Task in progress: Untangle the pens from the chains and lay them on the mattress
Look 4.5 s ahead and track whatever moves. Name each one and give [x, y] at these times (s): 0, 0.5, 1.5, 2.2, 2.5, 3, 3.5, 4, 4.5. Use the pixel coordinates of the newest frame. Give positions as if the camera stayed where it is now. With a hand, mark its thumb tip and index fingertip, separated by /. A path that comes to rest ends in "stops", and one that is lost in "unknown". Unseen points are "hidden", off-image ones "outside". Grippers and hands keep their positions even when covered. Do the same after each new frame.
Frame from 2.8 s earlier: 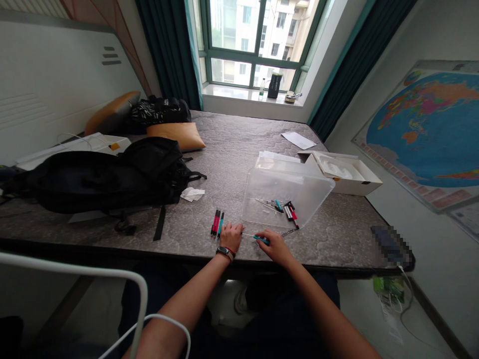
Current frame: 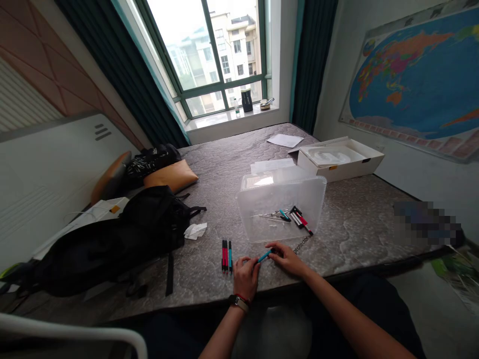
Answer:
left hand: [257, 264]/[260, 259] [259, 266]/[261, 259] [256, 265]/[256, 258] [253, 263]/[251, 260] [253, 264]/[251, 261] [254, 264]/[252, 262] [253, 263]/[252, 261] [249, 256]/[248, 256] [251, 259]/[250, 257]
right hand: [270, 255]/[266, 249] [268, 254]/[272, 262] [267, 255]/[266, 251] [267, 251]/[268, 250] [267, 252]/[269, 253] [267, 254]/[270, 256] [267, 256]/[269, 256] [266, 257]/[273, 267] [265, 258]/[265, 257]

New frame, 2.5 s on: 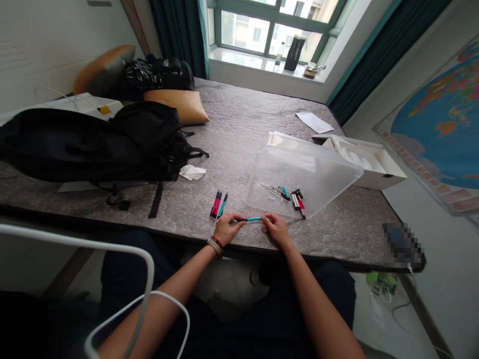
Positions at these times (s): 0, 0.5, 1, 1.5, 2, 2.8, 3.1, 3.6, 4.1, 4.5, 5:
teal pen with black grip: [251, 220] [250, 219] [253, 220] [249, 219] [250, 220] [241, 221] [235, 225] [240, 216] [249, 226] [252, 228] [249, 225]
left hand: [245, 222]/[243, 219] [246, 223]/[244, 220] [245, 222]/[243, 220] [244, 215]/[242, 214] [245, 217]/[243, 216] [236, 207]/[237, 210] [236, 208]/[236, 210] [246, 217]/[247, 214] [256, 229]/[257, 224] [258, 231]/[259, 226] [257, 227]/[255, 225]
right hand: [262, 217]/[262, 220] [262, 220]/[262, 222] [261, 221]/[261, 222] [260, 221]/[261, 232] [259, 222]/[258, 221] [268, 211]/[263, 209] [275, 186]/[276, 185] [268, 195]/[265, 195] [265, 225]/[262, 223] [262, 224]/[259, 221] [260, 222]/[257, 223]

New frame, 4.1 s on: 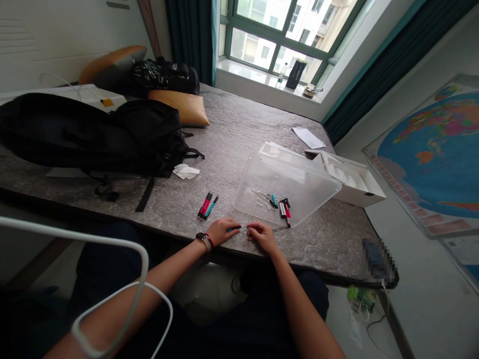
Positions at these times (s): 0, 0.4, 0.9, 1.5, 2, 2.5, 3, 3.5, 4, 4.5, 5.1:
teal pen with black grip: [234, 228] [237, 231] [235, 227] [235, 230] [234, 230] [234, 231] [234, 231] [233, 230] [233, 230] [219, 219] [222, 222]
left hand: [241, 232]/[242, 227] [243, 234]/[245, 229] [242, 230]/[241, 228] [242, 232]/[239, 231] [241, 233]/[238, 231] [241, 233]/[240, 231] [241, 234]/[240, 231] [241, 233]/[239, 231] [241, 233]/[239, 232] [220, 206]/[227, 211] [228, 217]/[230, 213]

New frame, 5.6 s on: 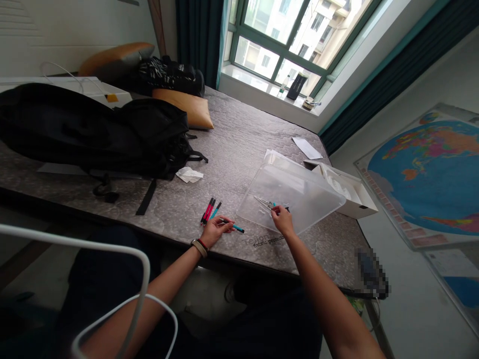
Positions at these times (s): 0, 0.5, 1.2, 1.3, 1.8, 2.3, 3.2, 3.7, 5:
teal pen with black grip: [234, 226] [232, 226] [237, 222] [238, 222] [241, 225] [240, 225] [243, 232] [243, 228] [247, 227]
left hand: [233, 224]/[231, 223] [233, 223]/[232, 221] [233, 223]/[229, 221] [234, 224]/[230, 222] [237, 228]/[231, 226] [236, 227]/[231, 225] [240, 232]/[235, 231] [238, 229]/[233, 228] [239, 228]/[233, 227]
right hand: [272, 211]/[272, 211] [279, 210]/[279, 209] [273, 207]/[272, 207] [275, 204]/[273, 204] [285, 207]/[282, 205] [279, 209]/[278, 209] [261, 237]/[260, 237] [266, 228]/[261, 227] [262, 228]/[259, 228]

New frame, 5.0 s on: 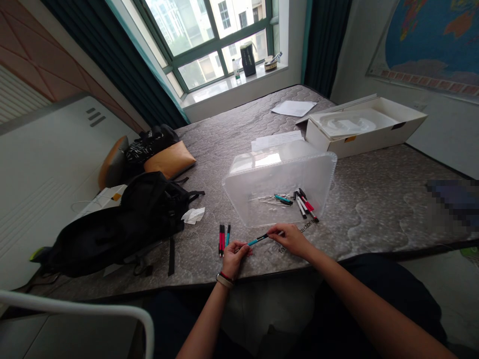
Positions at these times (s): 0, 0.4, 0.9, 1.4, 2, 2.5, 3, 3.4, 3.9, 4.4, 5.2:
left hand: [248, 246]/[246, 246] [249, 247]/[246, 246] [249, 247]/[246, 246] [249, 247]/[246, 246] [249, 247]/[246, 246] [248, 247]/[245, 246] [248, 246]/[246, 246] [248, 246]/[246, 245] [248, 246]/[245, 245] [247, 246]/[244, 243] [256, 252]/[252, 248]
right hand: [269, 234]/[267, 235] [269, 232]/[271, 242] [269, 233]/[273, 242] [270, 231]/[275, 243] [268, 235]/[270, 238] [269, 235]/[272, 241] [269, 233]/[275, 244] [268, 233]/[274, 243] [268, 235]/[272, 243] [267, 235]/[268, 239] [263, 239]/[263, 242]

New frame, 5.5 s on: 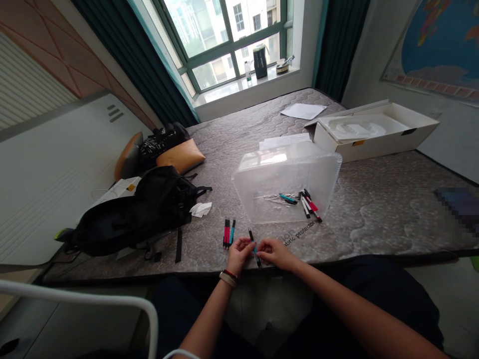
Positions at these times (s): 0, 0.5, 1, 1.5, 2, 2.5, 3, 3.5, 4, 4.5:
teal pen with black grip: [255, 248] [218, 233] [219, 238] [219, 234] [224, 232] [224, 232] [225, 233] [222, 232] stops
left hand: [254, 244]/[250, 241] [220, 230]/[218, 230] [218, 240]/[215, 237] [218, 241]/[218, 238] [222, 236]/[223, 229] [222, 237]/[222, 234] [223, 242]/[222, 235] [222, 244]/[225, 247] [238, 252]/[239, 258] [248, 253]/[249, 256]
right hand: [257, 255]/[258, 253] [257, 249]/[258, 257] [257, 245]/[257, 254] [259, 249]/[261, 256] [273, 235]/[273, 240] [272, 232]/[274, 238] [269, 233]/[270, 235] [278, 217]/[280, 218] [292, 201]/[289, 198] [290, 207]/[292, 205]

